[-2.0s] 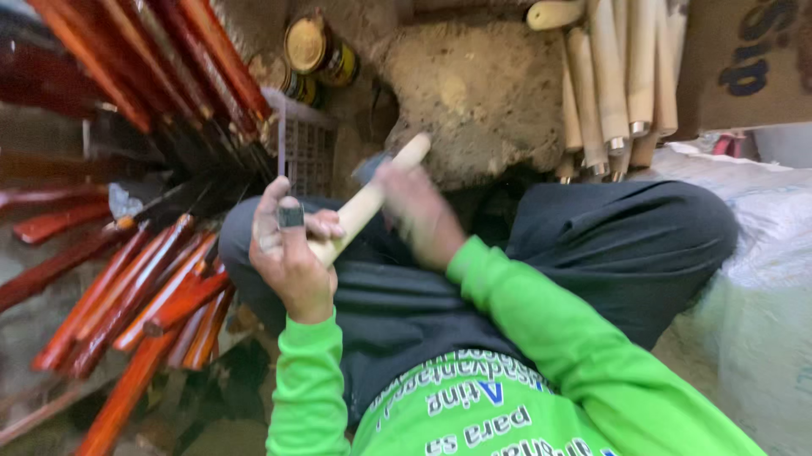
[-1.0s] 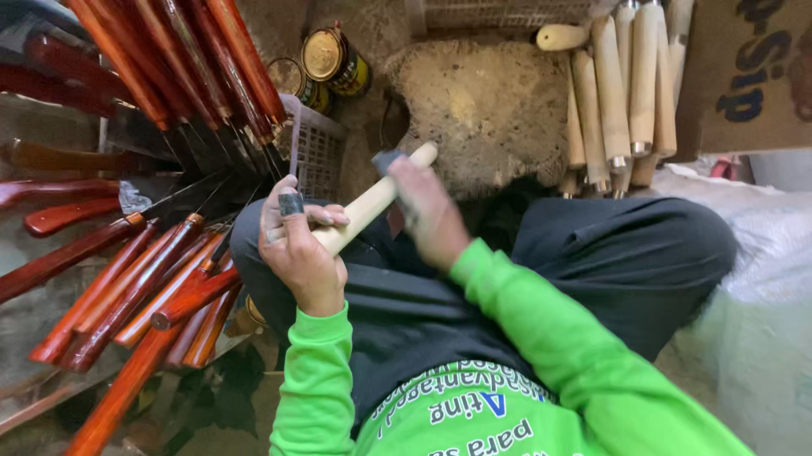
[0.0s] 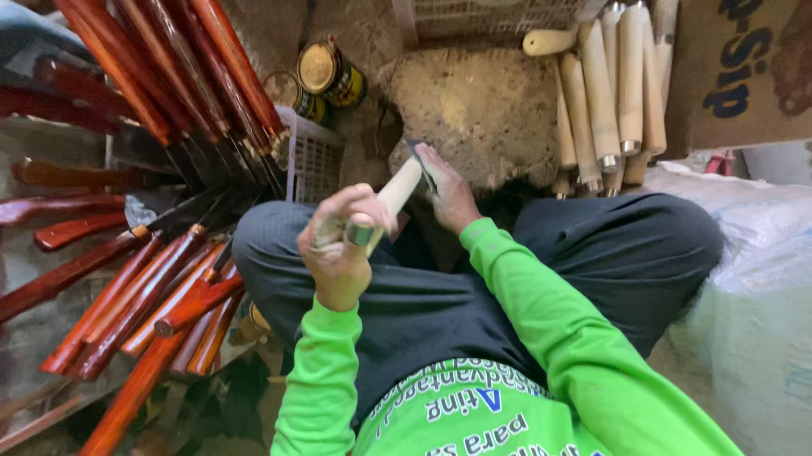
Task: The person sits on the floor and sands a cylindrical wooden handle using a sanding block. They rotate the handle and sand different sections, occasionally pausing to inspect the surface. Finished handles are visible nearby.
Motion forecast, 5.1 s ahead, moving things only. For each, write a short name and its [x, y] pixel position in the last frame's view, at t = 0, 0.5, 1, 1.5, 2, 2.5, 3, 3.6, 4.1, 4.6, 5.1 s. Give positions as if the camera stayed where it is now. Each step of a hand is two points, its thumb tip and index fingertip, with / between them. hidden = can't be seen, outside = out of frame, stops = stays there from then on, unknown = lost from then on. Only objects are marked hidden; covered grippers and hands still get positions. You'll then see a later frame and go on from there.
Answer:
pale wooden handle with metal ferrule: [391, 198] [365, 210] [356, 209] [354, 206] [368, 209] [399, 177] [480, 103] [452, 107] [392, 157] [388, 161] [398, 139]
dark sanding block: [422, 165] [384, 176] [384, 202] [417, 173] [466, 149] [465, 153] stops
left hand: [371, 218]/[370, 188] [286, 194]/[304, 180] [269, 193]/[290, 179] [259, 190]/[282, 179] [283, 199]/[303, 185] [254, 204]/[280, 179] [356, 161]/[355, 150] [386, 162]/[380, 145] [403, 144]/[388, 106] [390, 126]/[381, 97] [433, 145]/[412, 121]
right hand: [430, 182]/[412, 137] [403, 206]/[391, 165] [408, 216]/[395, 176] [423, 196]/[409, 159] [446, 176]/[465, 112] [490, 141]/[449, 129] [443, 120]/[447, 98] [413, 151]/[412, 130] [417, 229]/[411, 201] [428, 260]/[421, 240] [432, 243]/[429, 218]

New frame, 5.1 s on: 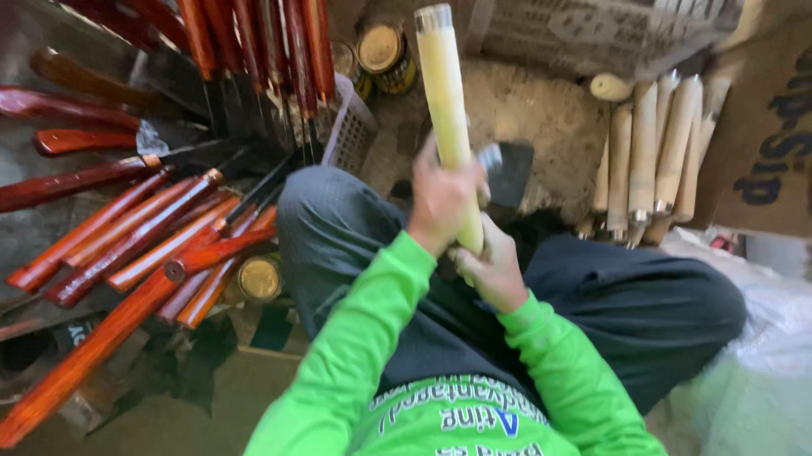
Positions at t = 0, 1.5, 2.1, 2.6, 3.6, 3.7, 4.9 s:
pale wooden handle with metal ferrule: [453, 139] [432, 162] [430, 160] [423, 165] [399, 154] [405, 161] [444, 238]
dark sanding block: [510, 175] [510, 175] [510, 175] [510, 175] [500, 177] [499, 178] [460, 195]
left hand: [491, 154]/[474, 125] [448, 128]/[439, 105] [454, 136]/[430, 111] [435, 129]/[415, 100] [400, 126]/[361, 96] [385, 136]/[344, 102] [440, 280]/[432, 251]
right hand: [455, 251]/[456, 225] [506, 236]/[444, 248] [492, 251]/[442, 241] [504, 238]/[442, 248] [495, 176]/[523, 137] [496, 177]/[524, 141] [456, 222]/[457, 178]

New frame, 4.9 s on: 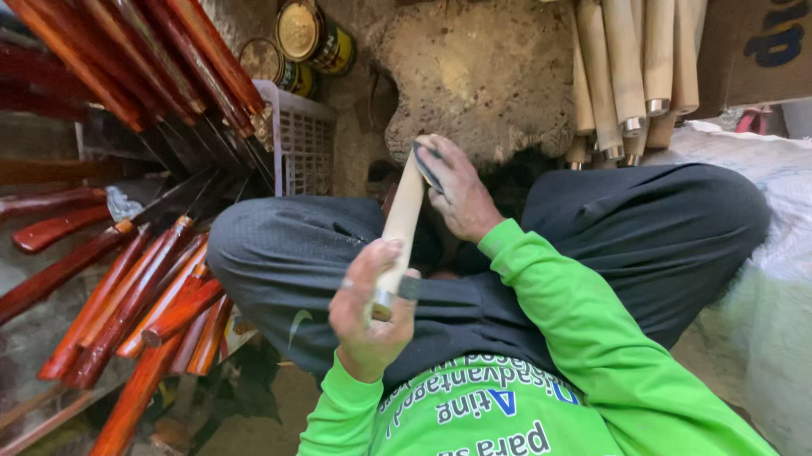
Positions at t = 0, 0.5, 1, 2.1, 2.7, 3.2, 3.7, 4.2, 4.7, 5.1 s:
pale wooden handle with metal ferrule: [401, 228] [374, 218] [366, 222] [376, 228] [380, 237] stops
dark sanding block: [428, 165] [416, 152] [390, 176] [413, 160] [413, 161] [391, 201] [408, 167] [393, 183] [399, 176] [385, 209]
left hand: [410, 271]/[389, 246] [338, 258]/[333, 242] [325, 262]/[322, 246] [349, 292]/[339, 260] [361, 288]/[350, 252] [365, 293]/[357, 257] [367, 294]/[360, 263] [367, 295]/[359, 262] [362, 293]/[352, 257] [357, 293]/[347, 254]
right hand: [435, 193]/[420, 147] [411, 194]/[405, 152] [393, 201]/[390, 161] [405, 179]/[408, 141] [398, 201]/[402, 155] [394, 217]/[392, 171] [400, 206]/[400, 162] [395, 221]/[390, 174] [401, 202]/[397, 167] [389, 216]/[384, 191]

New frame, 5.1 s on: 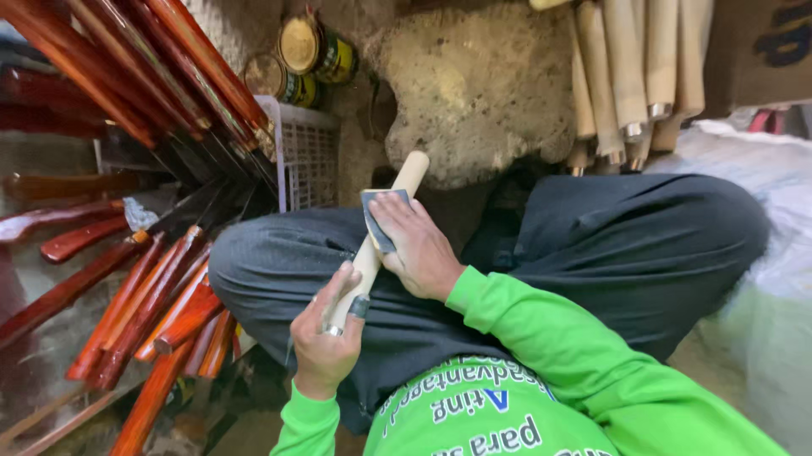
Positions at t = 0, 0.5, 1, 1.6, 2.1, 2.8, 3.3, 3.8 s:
pale wooden handle with metal ferrule: [374, 247] [370, 244] [368, 240] [361, 242] [359, 241] [371, 241] [360, 238] [340, 196]
dark sanding block: [383, 218] [406, 167] [378, 218] [385, 185] [388, 180] [405, 174] [410, 163] [413, 158]
left hand: [356, 301]/[345, 264] [346, 292]/[334, 261] [340, 290]/[328, 258] [332, 281]/[319, 250] [329, 281]/[318, 249] [350, 293]/[337, 255] [328, 277]/[308, 237] [240, 176]/[224, 153]
right hand: [390, 223]/[385, 199] [396, 205]/[397, 162] [385, 225]/[379, 188] [390, 208]/[389, 176] [387, 217]/[384, 184] [403, 213]/[397, 178] [405, 185]/[406, 143] [407, 175]/[405, 131]

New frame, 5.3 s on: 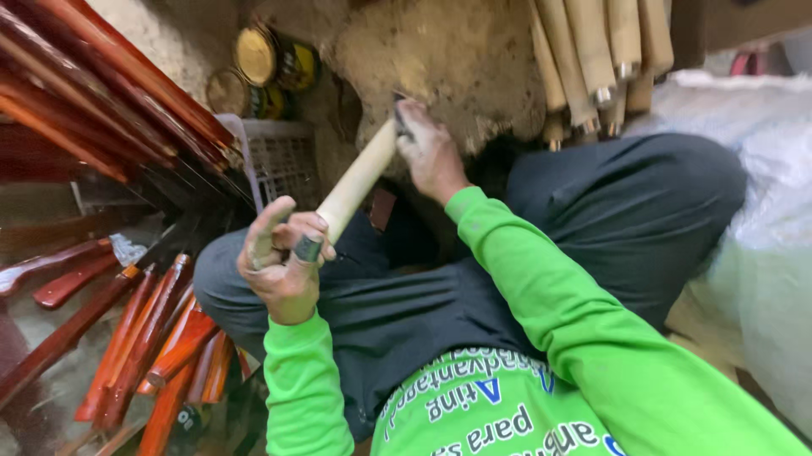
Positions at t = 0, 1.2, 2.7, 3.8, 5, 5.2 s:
pale wooden handle with metal ferrule: [353, 186] [353, 185] [350, 201] stops
dark sanding block: [402, 117] [409, 115] [400, 131] [407, 135] [414, 117] [396, 141]
left hand: [316, 238]/[287, 201] [299, 253]/[286, 197] [278, 235]/[269, 220] [297, 237]/[280, 219] [269, 239]/[267, 213] [255, 242]/[262, 217]
right hand: [396, 153]/[394, 114] [405, 139]/[409, 98] [391, 172]/[390, 126] [391, 160]/[391, 119] [410, 138]/[413, 98] [395, 165]/[399, 126]

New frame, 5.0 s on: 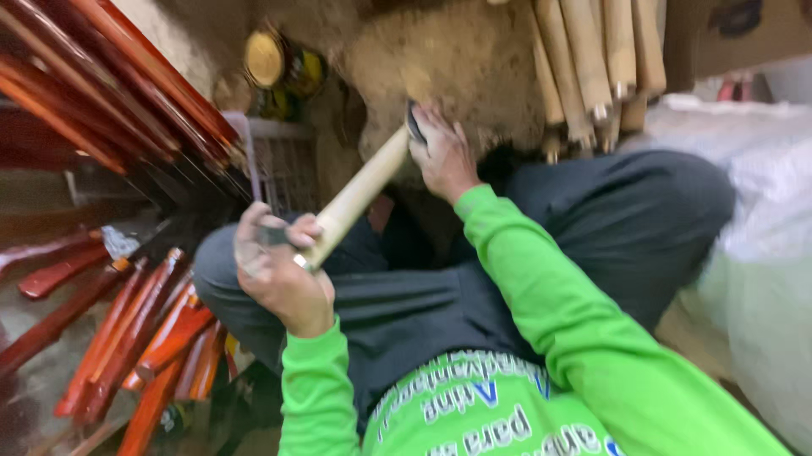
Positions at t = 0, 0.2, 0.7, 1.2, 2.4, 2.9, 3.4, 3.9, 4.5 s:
dark sanding block: [416, 124] [398, 146] [380, 164] [417, 143] [418, 131] [406, 156] [405, 155] [402, 155] [420, 146]
left hand: [271, 234]/[270, 209] [257, 236]/[264, 213] [287, 232]/[274, 215] [301, 233]/[287, 215] [241, 232]/[261, 211] [274, 227]/[272, 211] [297, 227]/[287, 212] [296, 225]/[283, 209] [251, 227]/[259, 212]
right hand: [411, 145]/[416, 106] [396, 170]/[401, 132] [393, 185]/[390, 148] [401, 167]/[406, 125] [414, 155]/[418, 115] [405, 186]/[403, 139] [409, 179]/[406, 137] [403, 180]/[402, 141] [412, 168]/[414, 129]

